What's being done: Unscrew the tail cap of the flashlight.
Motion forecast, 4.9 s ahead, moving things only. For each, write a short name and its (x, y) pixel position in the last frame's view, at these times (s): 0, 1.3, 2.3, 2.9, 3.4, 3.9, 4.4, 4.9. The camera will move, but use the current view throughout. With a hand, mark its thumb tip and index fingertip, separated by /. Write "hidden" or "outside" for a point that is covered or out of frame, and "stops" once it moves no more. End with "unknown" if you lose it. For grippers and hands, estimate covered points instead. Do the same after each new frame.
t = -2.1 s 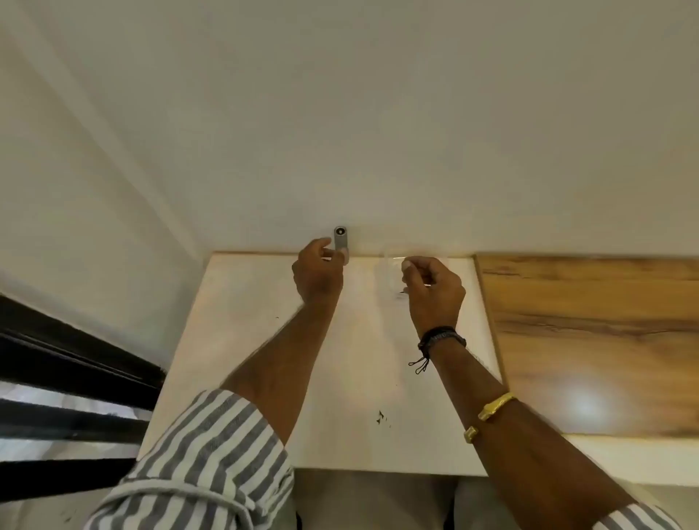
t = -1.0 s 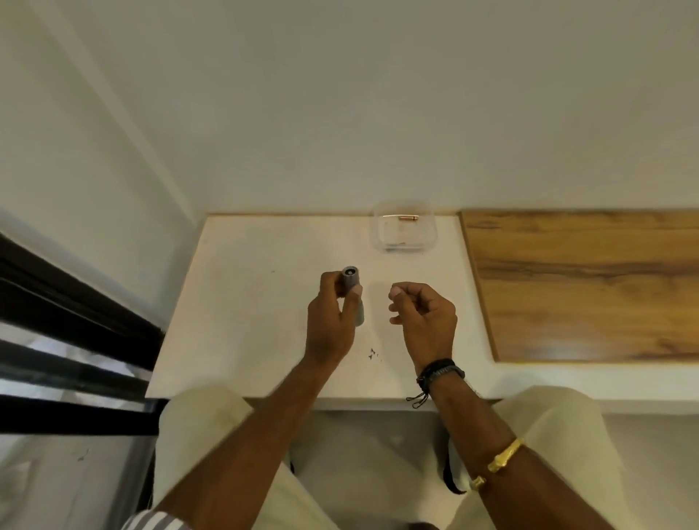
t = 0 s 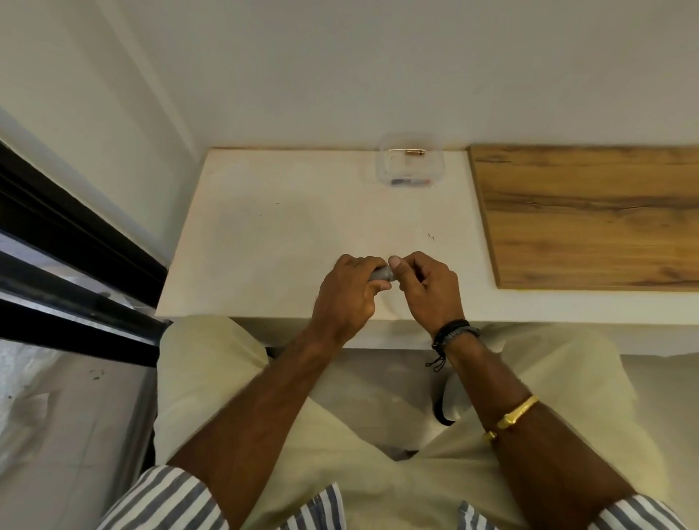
flashlight tail cap: (393, 272) (384, 279) (388, 280) (389, 279) (390, 283) (391, 282) (392, 282) (410, 260)
left hand: (382, 277)/(383, 267) (372, 284)/(375, 277) (374, 285)/(377, 273) (375, 285)/(377, 277) (375, 287)/(377, 280) (375, 285)/(378, 280) (377, 286)/(378, 283) (371, 279)/(371, 268)
right hand: (395, 257)/(395, 274) (386, 272)/(387, 266) (388, 288)/(381, 268) (387, 285)/(385, 264) (390, 289)/(385, 274) (391, 287)/(386, 274) (391, 281)/(388, 271) (410, 262)/(410, 250)

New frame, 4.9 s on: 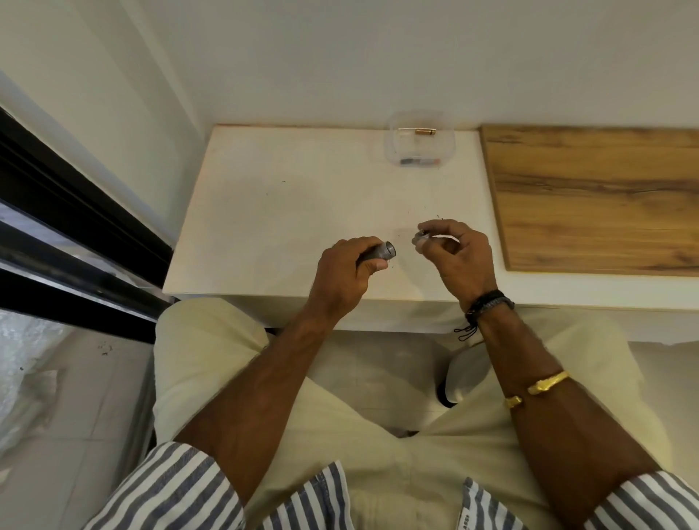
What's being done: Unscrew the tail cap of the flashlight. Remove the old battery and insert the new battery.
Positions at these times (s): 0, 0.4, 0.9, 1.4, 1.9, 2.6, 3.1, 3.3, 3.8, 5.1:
grey flashlight body: (375, 254) (372, 247) (375, 247) (379, 254) (374, 236) (360, 212) stops
flashlight tail cap: (421, 238) (442, 227) (441, 232) stops
black battery holder: hidden hidden hidden hidden (406, 246) (415, 230) (413, 236) (398, 245) (387, 251) (392, 251)
left hand: (380, 258)/(381, 246) (379, 256)/(380, 237) (383, 257)/(382, 239) (377, 246)/(392, 241) (371, 239)/(378, 228) (362, 215)/(355, 200) (344, 226)/(337, 194) (371, 233)/(372, 221) (380, 257)/(380, 241) (389, 253)/(384, 236)
right hand: (420, 241)/(420, 228) (441, 225)/(446, 222) (439, 229)/(449, 224) (400, 250)/(389, 253) (414, 246)/(410, 243) (427, 240)/(421, 234) (426, 236)/(423, 225) (411, 240)/(412, 229) (395, 252)/(394, 239) (399, 245)/(402, 239)

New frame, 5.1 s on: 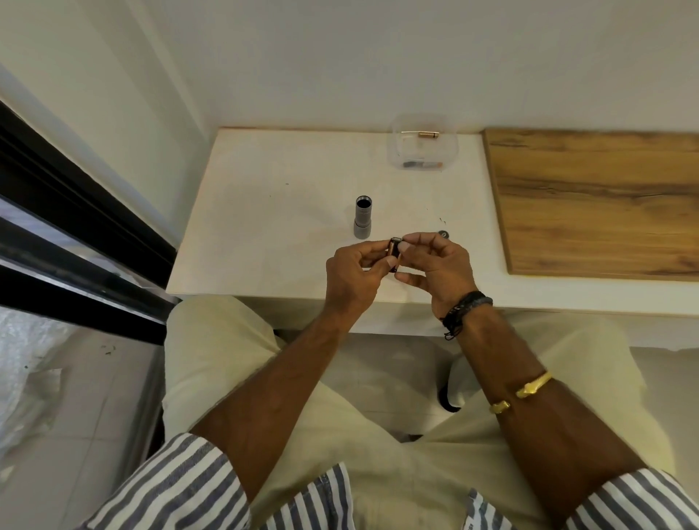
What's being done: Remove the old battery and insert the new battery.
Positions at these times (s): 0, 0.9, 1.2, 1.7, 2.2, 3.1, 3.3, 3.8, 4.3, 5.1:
black battery holder: (394, 254) (384, 254) (385, 252) (386, 250) (385, 257) (382, 266) (381, 263) (379, 258) (387, 258) (389, 257)
copper-coloured battery: (398, 257) (462, 222) (448, 230) stops
copper-coloured battery: hidden hidden (384, 252) (388, 249) (389, 257) (387, 265) (388, 261) (390, 261) (453, 228) (454, 232)
left hand: (391, 256)/(387, 239) (385, 250)/(389, 248) (381, 250)/(391, 248) (382, 249)/(388, 244) (381, 253)/(386, 253) (384, 258)/(381, 263) (383, 257)/(381, 261) (380, 253)/(380, 256) (385, 259)/(385, 257) (387, 253)/(398, 246)
right hand: (402, 248)/(404, 242) (468, 234)/(472, 228) (455, 237)/(456, 233) (457, 235)/(459, 231) (397, 265)/(397, 248) (385, 273)/(381, 247) (391, 271)/(382, 248) (391, 264)/(390, 257) (455, 237)/(458, 229) (457, 229)/(460, 225)

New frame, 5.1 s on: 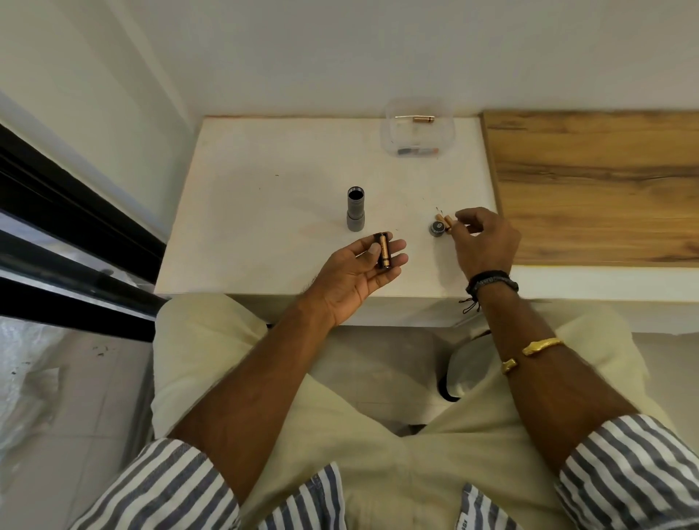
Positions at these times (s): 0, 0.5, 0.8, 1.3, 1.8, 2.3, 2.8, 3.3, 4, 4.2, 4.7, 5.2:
black battery holder: (382, 250) (379, 248) (379, 253) (380, 260) (380, 260) (376, 254) (378, 244) (388, 238) (391, 229) stops
copper-coloured battery: (384, 250) (381, 247) (381, 253) (385, 260) (385, 259) (382, 255) (437, 219) (457, 223) stops
left hand: (380, 247)/(391, 239) (374, 246)/(383, 241) (373, 250)/(383, 248) (376, 253)/(380, 256) (380, 254)/(381, 258) (374, 250)/(378, 251) (374, 244)/(379, 243) (381, 240)/(389, 235) (384, 229)/(392, 226) stops
right hand: (453, 218)/(456, 215) (396, 252)/(391, 243) (393, 258)/(390, 243) (386, 268)/(382, 242) (379, 268)/(380, 240) (381, 264)/(377, 250) (441, 229)/(444, 220) (459, 227)/(461, 224) (425, 143)/(422, 137) (419, 127)/(413, 124) (416, 135)/(401, 141) (420, 146)/(407, 137)

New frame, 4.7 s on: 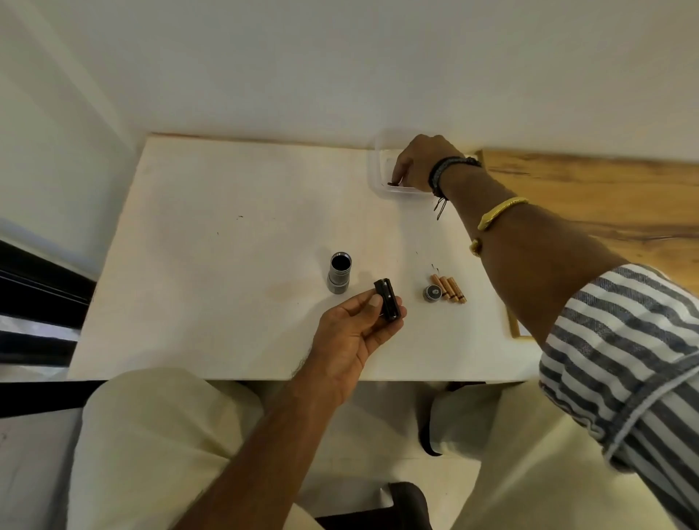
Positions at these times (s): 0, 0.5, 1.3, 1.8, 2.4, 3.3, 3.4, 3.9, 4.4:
black battery holder: (387, 299) (384, 302) (379, 329) (379, 339) (374, 336) (379, 319) (382, 315) (387, 310) (391, 309)
black battery: (396, 184) (410, 197) (397, 336) (386, 348) (377, 345) (381, 320) (386, 317) hidden hidden
left hand: (377, 300)/(388, 291) (378, 304)/(387, 295) (372, 331)/(375, 306) (374, 339)/(379, 319) (370, 340)/(372, 317) (378, 320)/(377, 305) (380, 317)/(381, 304) (387, 310)/(394, 301) (389, 305)/(399, 298)
right hand: (410, 175)/(392, 180) (420, 200)/(404, 186) (409, 337)/(406, 324) (404, 347)/(390, 339) (390, 354)/(383, 344) (425, 297)/(416, 288) (433, 266)/(425, 257) (425, 174)/(417, 170) (420, 180)/(412, 180)

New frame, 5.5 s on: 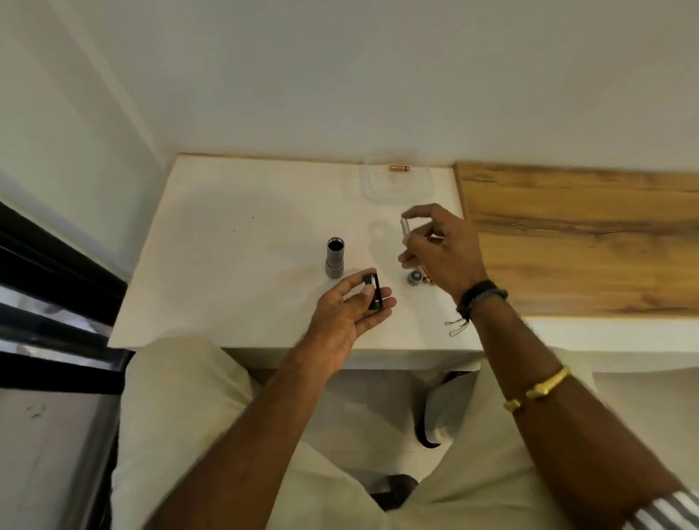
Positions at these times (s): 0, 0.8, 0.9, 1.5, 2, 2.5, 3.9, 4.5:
black battery holder: (372, 292) (373, 317) (374, 321) (375, 319) (381, 307) (371, 294) (377, 285) (370, 309)
silver and orange battery: (405, 229) (385, 320) (387, 323) (380, 324) (382, 308) (368, 291) hidden hidden
copper and black battery: (400, 168) (400, 168) (400, 168) (400, 168) (400, 168) (400, 168) (402, 172) (388, 306)
left hand: (371, 290)/(376, 275) (369, 312)/(376, 299) (373, 316)/(379, 302) (372, 316)/(377, 306) (375, 304)/(382, 297) (369, 291)/(375, 288) (371, 283)/(380, 280) (365, 308)/(373, 303)
right hand: (413, 239)/(405, 218) (395, 313)/(395, 299) (392, 313)/(400, 302) (389, 315)/(385, 305) (394, 299)/(397, 287) (411, 214)/(408, 211) (402, 174)/(398, 174) (392, 318)/(389, 306)

